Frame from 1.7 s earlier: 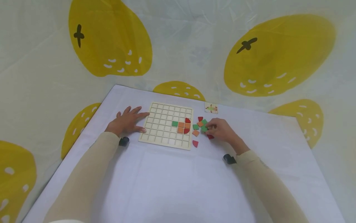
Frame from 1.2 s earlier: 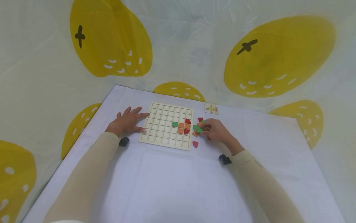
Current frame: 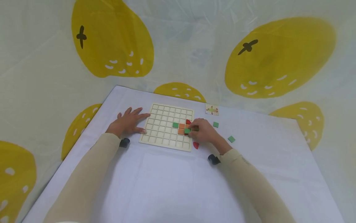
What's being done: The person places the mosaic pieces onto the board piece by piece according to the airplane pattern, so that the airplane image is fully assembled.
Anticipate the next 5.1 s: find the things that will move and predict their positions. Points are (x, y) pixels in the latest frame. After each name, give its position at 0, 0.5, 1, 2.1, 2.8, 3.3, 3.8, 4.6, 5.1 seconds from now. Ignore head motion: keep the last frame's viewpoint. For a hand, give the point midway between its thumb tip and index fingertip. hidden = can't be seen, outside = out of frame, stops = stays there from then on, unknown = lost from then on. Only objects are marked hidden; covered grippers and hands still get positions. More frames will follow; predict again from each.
green square tile: (187, 131) (183, 131) (180, 131) (176, 131) stops
right hand: (191, 132) (187, 132) (184, 133) (181, 132) (179, 131) (178, 132) (180, 131) (197, 132) (208, 135)

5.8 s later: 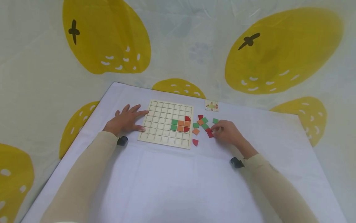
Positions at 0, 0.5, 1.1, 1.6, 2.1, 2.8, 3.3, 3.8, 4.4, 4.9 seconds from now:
green square tile: (231, 136) (231, 136) (231, 136) (231, 136) (231, 136) (228, 136) (223, 133) (215, 131) (205, 128) (195, 125)
right hand: (216, 132) (220, 131) (228, 132) (232, 133) (237, 135) (235, 136) (229, 134) (221, 131) (210, 129) (199, 127)

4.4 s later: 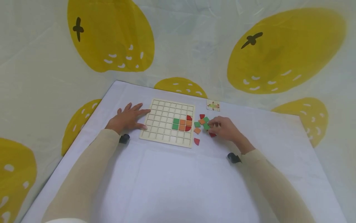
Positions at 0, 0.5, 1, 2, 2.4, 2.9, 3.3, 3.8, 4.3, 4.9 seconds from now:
green square tile: (206, 127) (196, 124) (188, 123) (179, 121) (176, 122) (173, 120) (171, 120) stops
right hand: (211, 128) (201, 126) (192, 124) (183, 122) (180, 122) (177, 122) (175, 121) (174, 121) (174, 121) (193, 117)

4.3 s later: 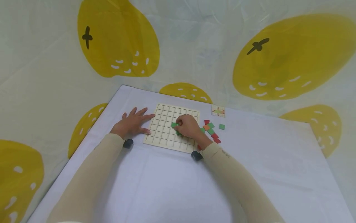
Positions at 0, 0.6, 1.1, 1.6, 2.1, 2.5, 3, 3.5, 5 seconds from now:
green square tile: (222, 127) (222, 127) (222, 127) (222, 127) (222, 126) (222, 126) (222, 126) (218, 125) (196, 123)
right hand: (178, 126) (198, 123) (220, 124) (226, 127) (226, 127) (226, 127) (226, 126) (222, 126) (199, 125)

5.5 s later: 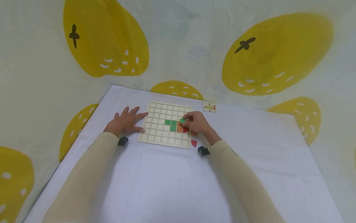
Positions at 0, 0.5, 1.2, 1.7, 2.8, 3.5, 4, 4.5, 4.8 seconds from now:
green square tile: (182, 121) (177, 121) (172, 122) (169, 122) (164, 122) stops
right hand: (185, 122) (181, 122) (175, 123) (172, 123) (167, 123) (164, 123) (164, 122) (168, 123) (174, 122)

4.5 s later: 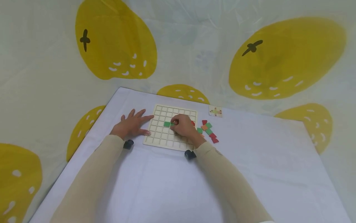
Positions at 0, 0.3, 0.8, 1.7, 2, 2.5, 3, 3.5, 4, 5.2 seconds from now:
green square tile: (209, 131) (209, 131) (208, 131) (208, 130) (207, 131) (205, 131) (201, 131) (196, 132) (191, 132) (183, 132)
right hand: (174, 126) (180, 125) (199, 125) (213, 132) (212, 132) (210, 133) (206, 133) (200, 135) (195, 135) (187, 135)

